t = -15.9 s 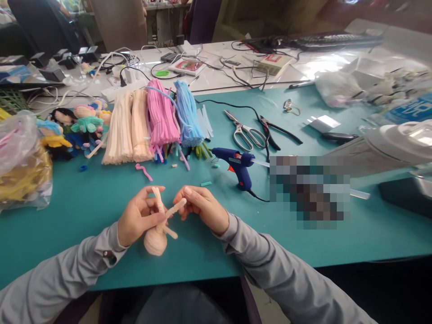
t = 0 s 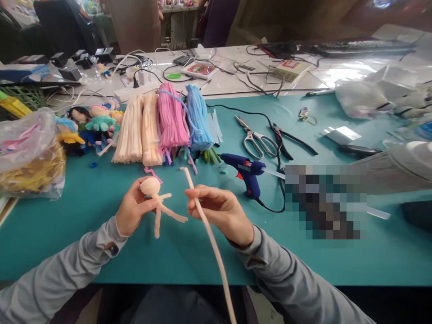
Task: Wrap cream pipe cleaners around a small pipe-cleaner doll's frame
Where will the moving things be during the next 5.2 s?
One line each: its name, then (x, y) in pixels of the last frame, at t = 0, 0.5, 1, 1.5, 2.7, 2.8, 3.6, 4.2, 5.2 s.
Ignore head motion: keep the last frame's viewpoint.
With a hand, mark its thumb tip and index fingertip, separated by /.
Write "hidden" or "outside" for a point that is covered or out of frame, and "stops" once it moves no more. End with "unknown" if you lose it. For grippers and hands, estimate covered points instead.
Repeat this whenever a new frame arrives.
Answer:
cream pipe-cleaner doll: (157, 199) (157, 201) (158, 202) (162, 191) (154, 196) (153, 195) (142, 191) (148, 190) (135, 212)
long cream pipe cleaner: (211, 238) (218, 242) (223, 254) (229, 249) (245, 231) (249, 230) (206, 252) (230, 253) (210, 251)
left hand: (161, 199)/(154, 181) (162, 201)/(155, 183) (161, 202)/(155, 184) (164, 214)/(169, 194) (168, 218)/(169, 194) (167, 216)/(168, 192) (164, 205)/(160, 204) (157, 208)/(160, 179) (164, 223)/(159, 198)
right hand: (193, 210)/(188, 195) (183, 204)/(181, 211) (181, 213)/(182, 220) (186, 204)/(188, 211) (210, 191)/(198, 190) (214, 187)/(198, 190) (164, 222)/(169, 218) (177, 208)/(180, 216) (174, 221)/(170, 218)

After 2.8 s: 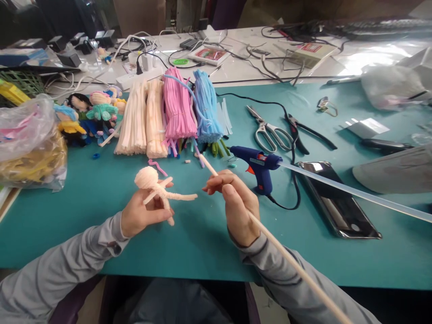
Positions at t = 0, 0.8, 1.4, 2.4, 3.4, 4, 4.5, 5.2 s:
cream pipe-cleaner doll: (157, 189) (146, 185) (152, 184) (139, 207) (143, 200) (143, 203) (143, 208) (145, 200)
long cream pipe cleaner: (265, 230) (215, 250) (240, 252) (220, 249) (275, 201) (243, 184) (240, 185) (234, 188)
left hand: (173, 211)/(173, 186) (169, 200)/(165, 199) (162, 203)/(165, 173) (169, 219)/(165, 192) (170, 222)/(171, 201) (172, 229)/(171, 218) (176, 232)/(171, 224) (170, 221)/(170, 207)
right hand: (226, 182)/(207, 185) (170, 217)/(174, 213) (183, 204)/(186, 211) (181, 217)/(176, 214) (187, 211)/(189, 210) (178, 214)/(182, 209) (178, 217)/(180, 210) (180, 208)/(181, 214)

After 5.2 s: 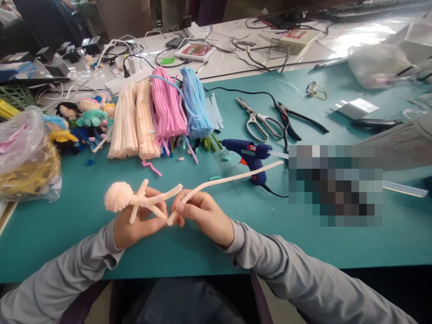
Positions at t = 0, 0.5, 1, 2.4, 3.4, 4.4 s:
cream pipe-cleaner doll: (138, 201) (142, 194) (144, 192) (146, 192) (144, 195) (141, 197)
long cream pipe cleaner: (224, 180) (225, 184) (246, 192) (272, 227) (241, 184) (236, 186)
left hand: (165, 219)/(164, 205) (165, 211)/(164, 196) (168, 212)/(165, 195) (171, 212)/(163, 194) (170, 214)/(162, 195) (168, 218)/(164, 211)
right hand: (172, 205)/(175, 211) (174, 210)/(184, 207) (169, 210)/(184, 207) (172, 207)/(181, 212) (168, 209)/(178, 205) (169, 209)/(174, 213)

